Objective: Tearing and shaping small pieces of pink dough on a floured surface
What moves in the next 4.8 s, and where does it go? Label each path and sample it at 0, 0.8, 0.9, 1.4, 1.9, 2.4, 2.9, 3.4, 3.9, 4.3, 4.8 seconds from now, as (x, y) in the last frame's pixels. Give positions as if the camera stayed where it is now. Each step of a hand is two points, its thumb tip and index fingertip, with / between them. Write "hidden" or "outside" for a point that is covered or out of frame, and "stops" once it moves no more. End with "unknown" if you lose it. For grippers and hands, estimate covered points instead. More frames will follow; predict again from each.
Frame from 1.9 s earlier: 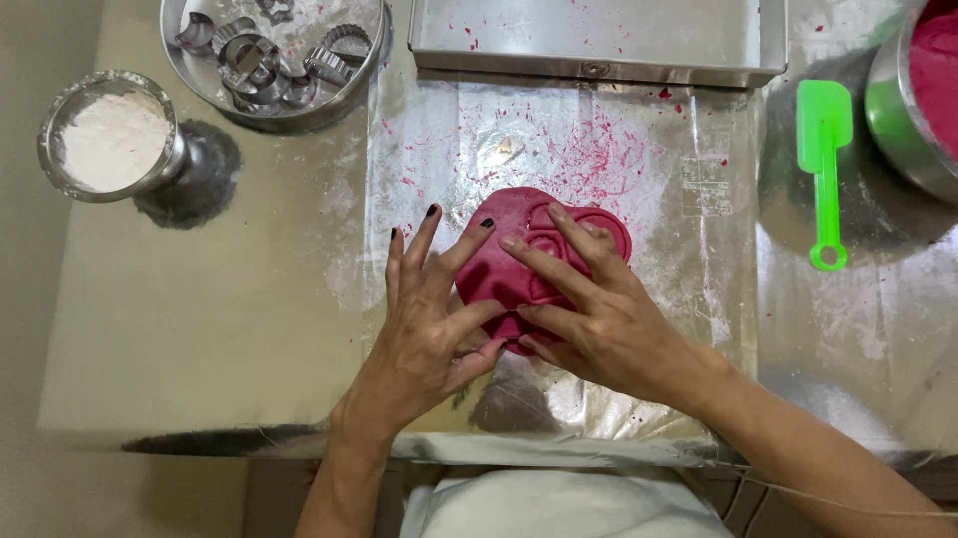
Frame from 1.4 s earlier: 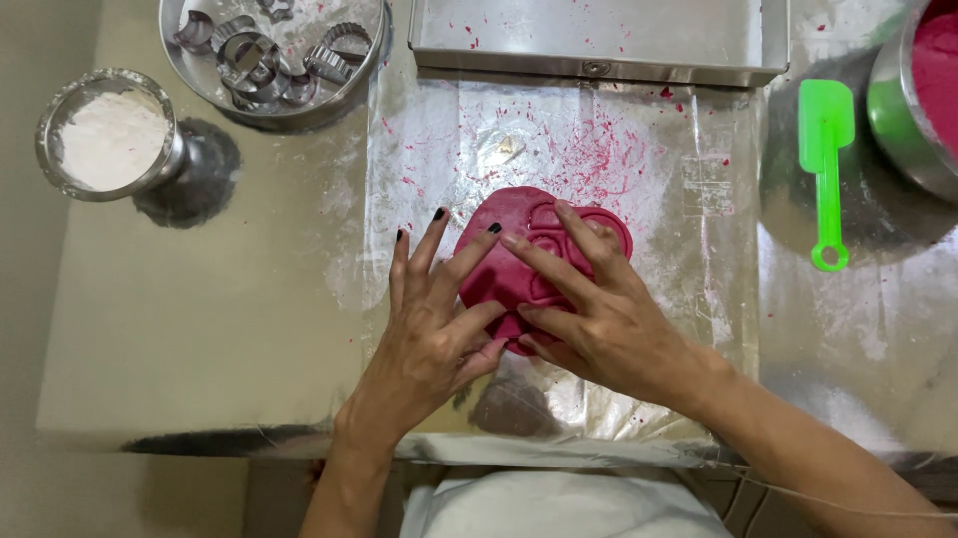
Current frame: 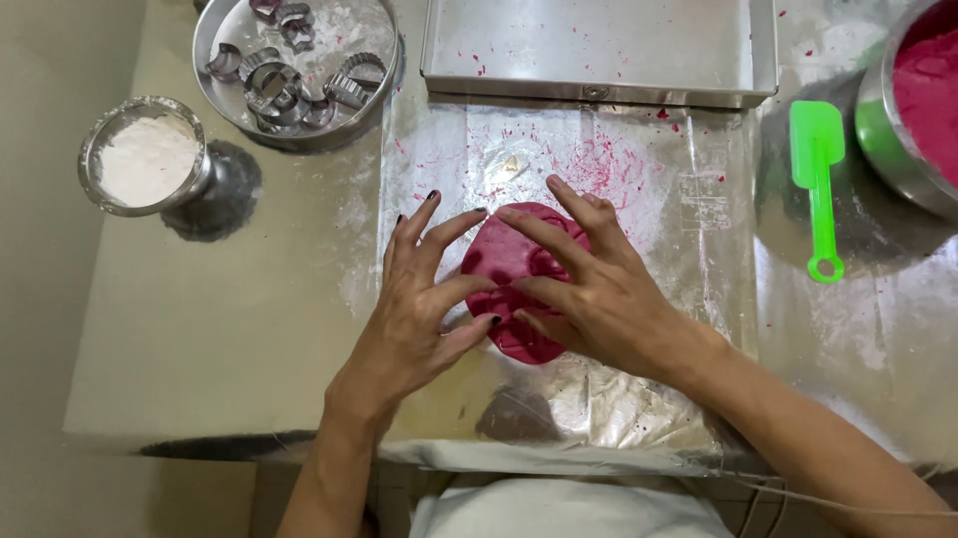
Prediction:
small half-round metal cookie cutter: (504, 300) (503, 301) (503, 301) (505, 300) (503, 299) (502, 268) stops
left hand: (497, 312)/(491, 290) (498, 319)/(488, 299) (499, 319)/(493, 297) (499, 315)/(488, 300) (501, 313)/(494, 292) (492, 282)/(491, 255) (496, 269)/(496, 250) (489, 278)/(487, 262) (492, 274)/(495, 258) (492, 274)/(492, 258) (497, 271)/(501, 255)
right hand: (515, 316)/(496, 273) (514, 316)/(504, 283) (513, 314)/(504, 285) (511, 313)/(501, 276) (510, 313)/(501, 279) (511, 280)/(512, 244) (504, 274)/(510, 239) (506, 276)/(497, 239) (508, 279)/(505, 243) (508, 278)/(504, 241) (507, 274)/(501, 236)

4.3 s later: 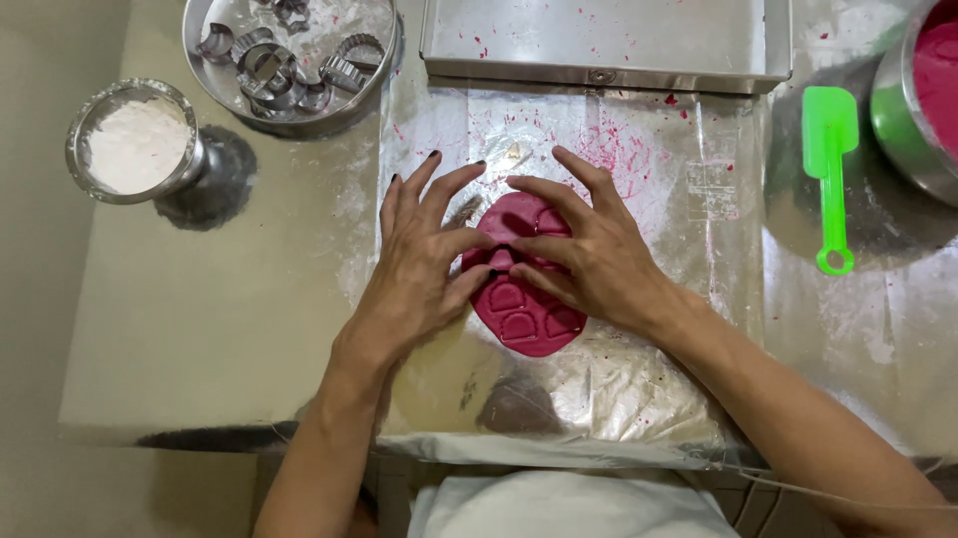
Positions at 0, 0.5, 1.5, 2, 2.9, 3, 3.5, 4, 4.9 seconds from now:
small half-round metal cookie cutter: (501, 257) (505, 256) (511, 220) (510, 220) (511, 225) (512, 223) (514, 223) (484, 190) (312, 88)
left hand: (493, 268)/(494, 251) (499, 266)/(503, 249) (497, 225)/(506, 203) (499, 225)/(503, 214) (486, 223)/(499, 208) (487, 218)/(500, 213) (506, 226)/(515, 198) (468, 202)/(476, 174) (330, 107)/(311, 63)
right hand: (510, 272)/(506, 234) (509, 268)/(503, 229) (515, 229)/(519, 201) (518, 229)/(519, 206) (530, 225)/(528, 181) (554, 207)/(550, 168) (561, 211)/(563, 179) (581, 208)/(583, 180) (586, 216)/(582, 196)

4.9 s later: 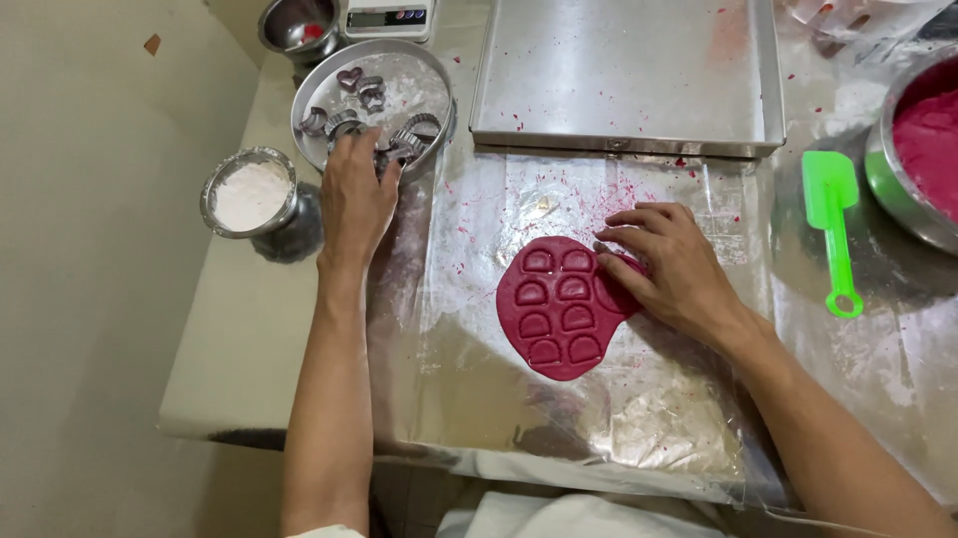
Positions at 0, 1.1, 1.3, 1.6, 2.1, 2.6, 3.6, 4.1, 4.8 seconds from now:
flat pink dough sheet: (561, 305) (563, 307) (562, 308) (560, 309) (557, 312) (559, 311) (569, 314) (573, 316) (572, 329)
small half-round metal cookie cutter: (383, 155) (405, 148) stops
left hand: (394, 169)/(382, 137) (545, 254)/(581, 221) (544, 243)/(573, 217) (551, 247)/(579, 216) (515, 272)/(532, 241) (517, 277)/(544, 243) (556, 257)/(577, 235) (557, 312)/(572, 283) (577, 284)/(596, 254)
right hand: (602, 258)/(599, 241) (586, 254)/(578, 218) (579, 251)/(573, 219) (562, 263)/(568, 228) (577, 263)/(573, 259) (588, 261)/(579, 251) (568, 296)/(570, 278) (579, 284)/(578, 265) (564, 323)/(580, 282)

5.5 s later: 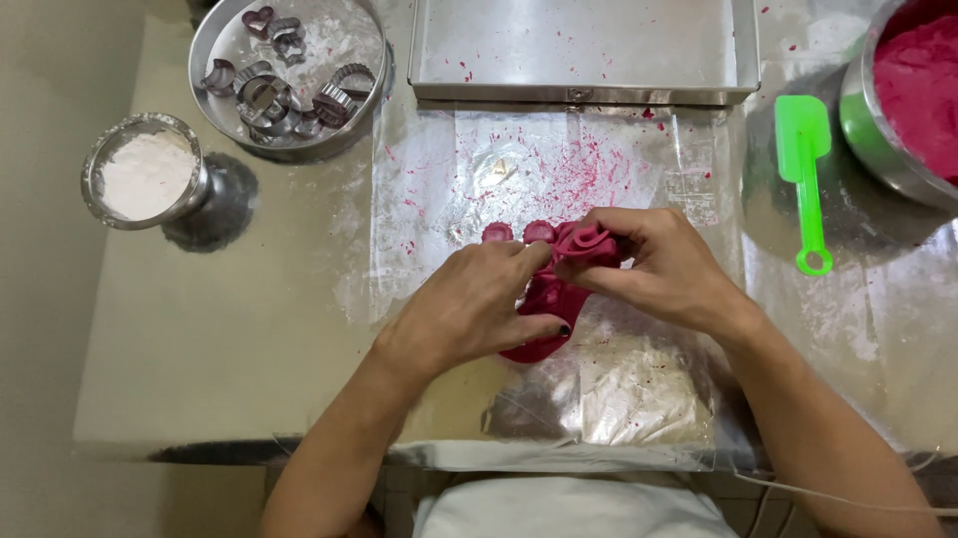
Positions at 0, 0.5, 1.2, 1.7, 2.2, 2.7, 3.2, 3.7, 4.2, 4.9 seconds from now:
flat pink dough sheet: (549, 299) (551, 301) (550, 298) (563, 272) (568, 292) (583, 282) stops
crumpled clump of pink dough scraps: (585, 245) (589, 249) (598, 283) (615, 276) (640, 254) (683, 169) (660, 189) (669, 192) stops
left hand: (557, 320)/(545, 264) (531, 295)/(549, 276) (557, 308)/(562, 268) (568, 317)/(578, 315) (550, 290)/(590, 256) (544, 351)/(549, 337) (544, 351)/(547, 330) (537, 359)/(546, 342) (533, 368)/(546, 353) (516, 372)/(533, 358)
right hand: (567, 273)/(570, 253) (570, 274)/(554, 235) (566, 312)/(590, 305) (583, 317)/(598, 298) (611, 286)/(613, 287) (644, 172)/(656, 169) (631, 201)/(648, 172) (575, 264)/(571, 235) (560, 289)/(557, 262) (556, 374)/(562, 369)

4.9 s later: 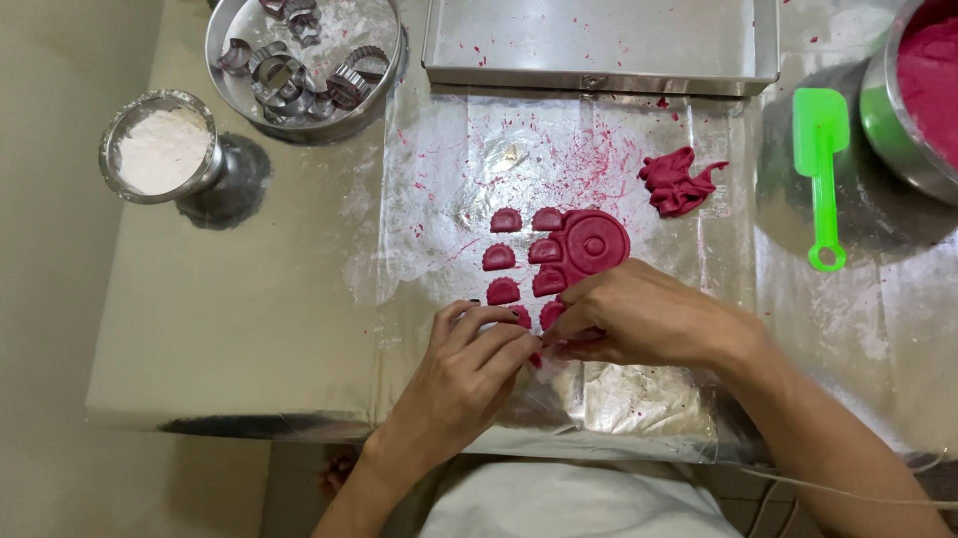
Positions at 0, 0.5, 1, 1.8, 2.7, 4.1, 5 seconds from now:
left hand: (519, 355)/(536, 342) (521, 361)/(527, 342) (535, 335)/(547, 320) (594, 237)/(628, 215) (563, 224)/(597, 199) (567, 220)/(601, 196) (545, 238)/(573, 220)
right hand: (558, 360)/(564, 356) (570, 353)/(576, 351) (588, 334)/(598, 326) (656, 216)/(656, 207) (687, 163)/(679, 150) (612, 224)/(609, 220) (633, 250)/(612, 214)

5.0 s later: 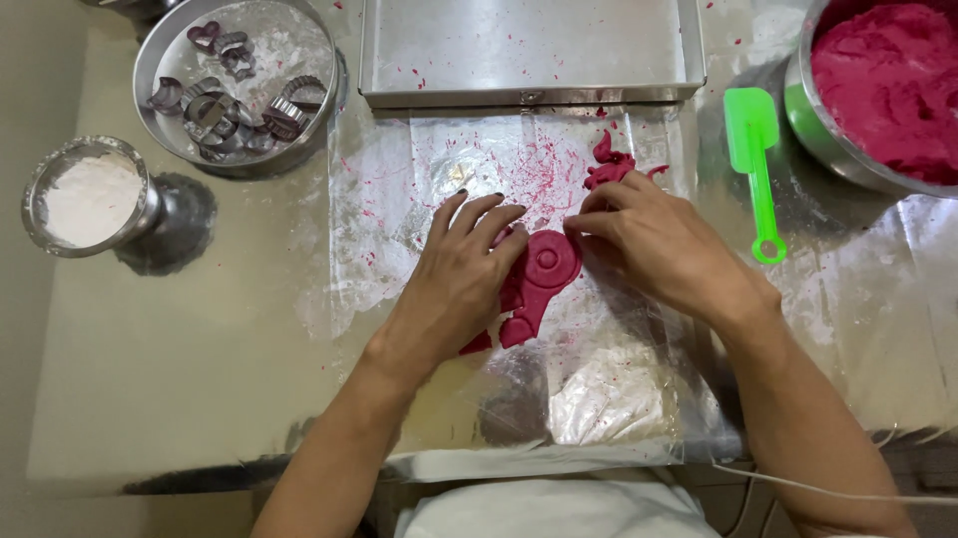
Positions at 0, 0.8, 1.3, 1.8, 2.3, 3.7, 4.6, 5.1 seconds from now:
right hand: (586, 259)/(563, 224) (595, 266)/(582, 249) (598, 283)/(591, 267) (594, 284)/(587, 269) (593, 289)/(582, 275) (545, 329)/(537, 285) (550, 320)/(529, 327) (557, 315)/(548, 322)

